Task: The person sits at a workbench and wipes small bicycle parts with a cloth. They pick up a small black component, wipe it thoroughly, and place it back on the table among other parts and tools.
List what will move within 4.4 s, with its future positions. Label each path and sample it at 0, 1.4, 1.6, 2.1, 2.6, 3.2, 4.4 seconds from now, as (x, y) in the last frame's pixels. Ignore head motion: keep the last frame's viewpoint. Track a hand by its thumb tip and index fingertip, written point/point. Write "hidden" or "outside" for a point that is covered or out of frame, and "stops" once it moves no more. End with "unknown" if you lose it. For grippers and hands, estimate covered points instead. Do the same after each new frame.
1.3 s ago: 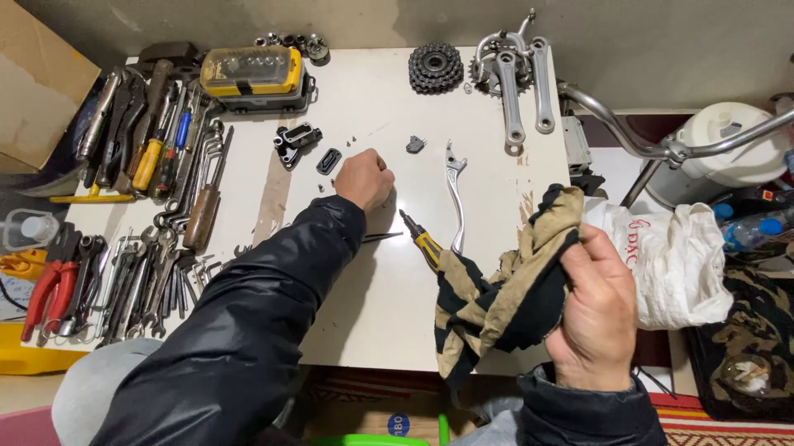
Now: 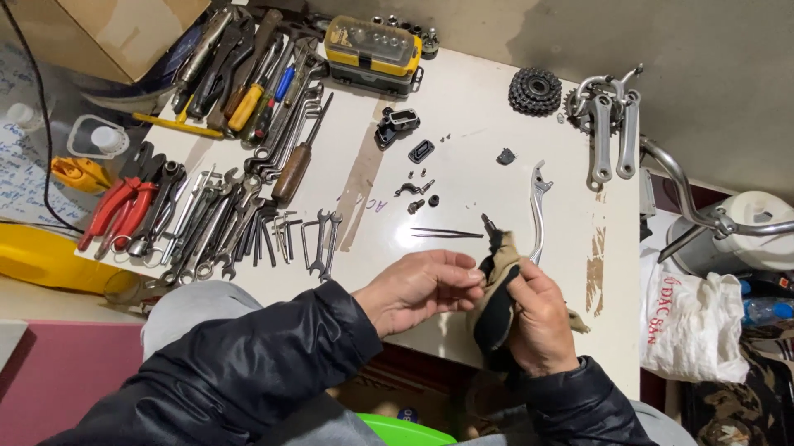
left hand: (476, 281)/(475, 267) (483, 284)/(487, 279) (482, 282)/(486, 273) (480, 288)/(486, 283) (476, 288)/(480, 287) (474, 288)/(486, 281) (478, 284)/(480, 286)
right hand: (505, 267)/(493, 261) (497, 286)/(488, 271) (501, 283)/(490, 271) (496, 290)/(489, 277) (493, 291)/(484, 281) (493, 294)/(486, 280) (494, 287)/(483, 270)

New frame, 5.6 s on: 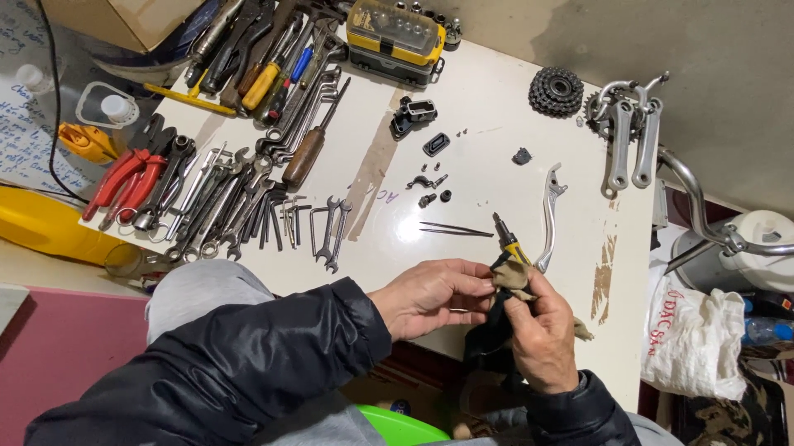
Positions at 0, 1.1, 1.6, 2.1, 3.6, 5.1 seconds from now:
left hand: (490, 290)/(493, 275) (482, 287)/(490, 274) (485, 288)/(493, 273) (486, 280)/(490, 271) (482, 279)/(491, 278) (478, 287)/(483, 290)

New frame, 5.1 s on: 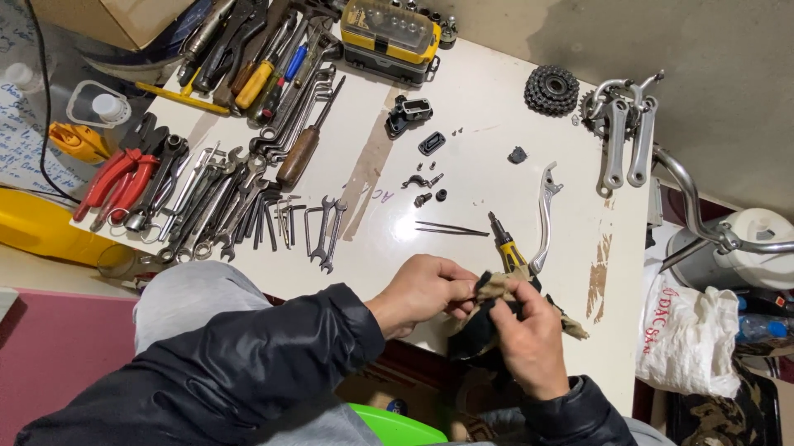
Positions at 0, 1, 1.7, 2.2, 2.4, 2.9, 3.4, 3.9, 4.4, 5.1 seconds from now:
left hand: (475, 286)/(481, 289) (478, 286)/(479, 289) (476, 288)/(477, 291) (474, 273)/(481, 274) (482, 274)/(481, 283) (481, 279)/(483, 285) (479, 282)/(477, 284) (475, 282)/(478, 284) (485, 282)/(483, 290) (490, 293)/(489, 298)
right hand: (491, 296)/(483, 285) (494, 292)/(486, 285) (493, 294)/(481, 283) (490, 289)/(490, 268) (501, 282)/(497, 263) (495, 283)/(489, 272) (494, 288)/(488, 286) (489, 290)/(487, 291) (507, 282)/(502, 260) (505, 288)/(498, 269)

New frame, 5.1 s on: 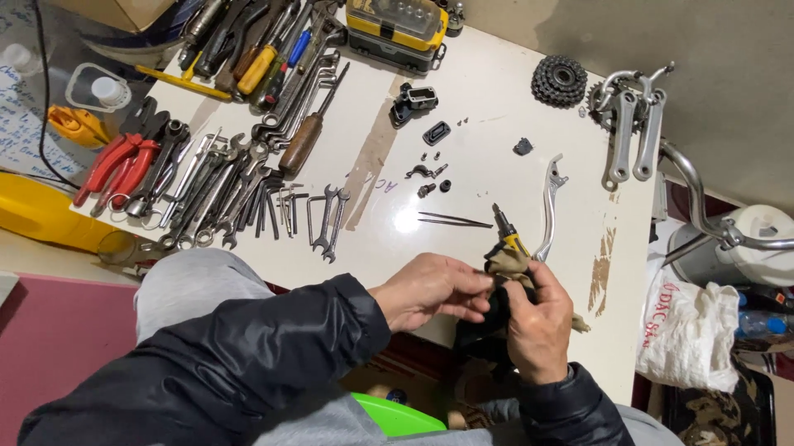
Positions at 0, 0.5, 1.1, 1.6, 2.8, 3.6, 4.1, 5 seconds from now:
black and tan camouflage cloth: (499, 295) (496, 301) (486, 304) (487, 308) (494, 297) (489, 301) (477, 315) (483, 315)
left hand: (493, 284)/(491, 289) (489, 267)/(489, 278) (481, 280)/(481, 283) (482, 280)/(488, 283) (486, 277)/(486, 291) (475, 258)/(486, 257) (478, 264)/(481, 260) (480, 278)/(483, 279)
right hand: (509, 278)/(502, 260) (513, 285)/(509, 273) (498, 281)/(497, 268) (505, 287)/(502, 272) (503, 275)/(506, 263) (506, 273)/(503, 253) (486, 279)/(485, 269) (494, 290)/(487, 281)

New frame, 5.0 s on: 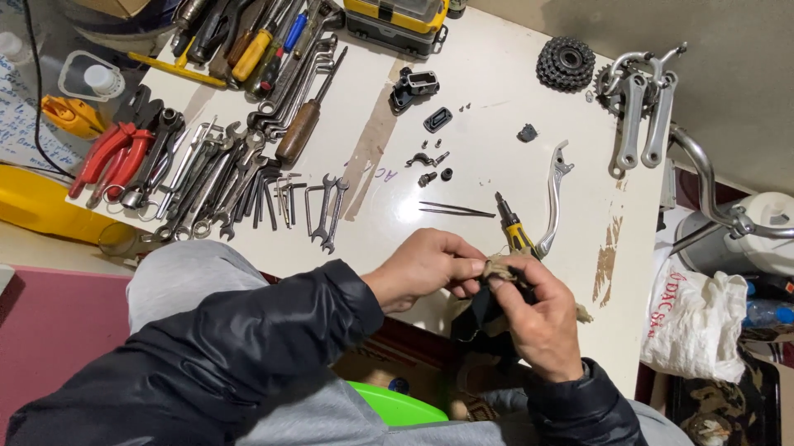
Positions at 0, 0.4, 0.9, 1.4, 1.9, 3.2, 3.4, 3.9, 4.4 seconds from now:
left hand: (483, 267)/(485, 268) (481, 265)/(487, 257) (478, 253)/(483, 256) (479, 255)/(486, 254) (477, 264)/(476, 250) (479, 271)/(477, 260) (479, 263)/(477, 259) (469, 261)/(480, 252) (477, 250)/(477, 250)
right hand: (497, 279)/(490, 270) (496, 271)/(489, 268) (498, 272)/(494, 257) (506, 266)/(507, 252) (492, 269)/(485, 256) (496, 276)/(490, 262) (492, 270)/(489, 261) (491, 270)/(490, 256) (491, 270)/(487, 251)

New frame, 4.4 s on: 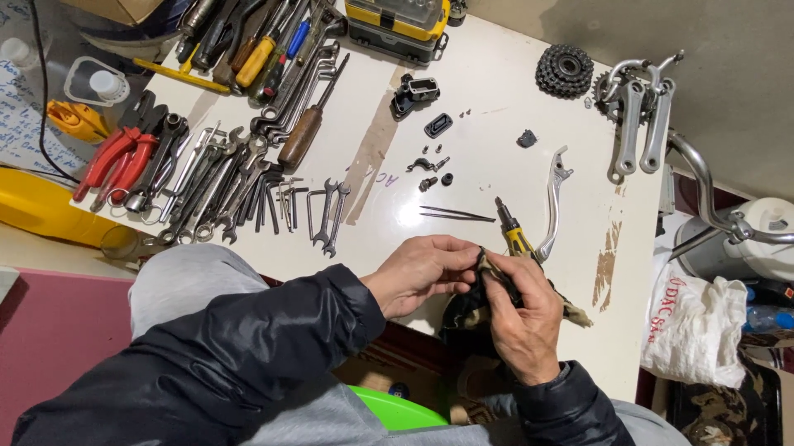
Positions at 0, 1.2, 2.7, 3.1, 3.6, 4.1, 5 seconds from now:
black and tan camouflage cloth: (475, 307) (477, 310) (670, 296) (668, 295) (673, 296) (673, 296) (656, 293)
silver brake lever: (553, 199) (553, 199) (553, 199) (553, 199) (555, 194) (546, 184) (557, 183)
left hand: (478, 254)/(477, 254) (453, 228)/(452, 221) (410, 185)/(409, 179) (513, 245)/(510, 237) (561, 244)/(547, 232) (539, 219)/(533, 213) (524, 140)/(514, 136)
right hand: (491, 274)/(487, 255) (488, 279)/(485, 267) outside outside (753, 300)/outside (756, 303)/outside (714, 287)/(741, 267)

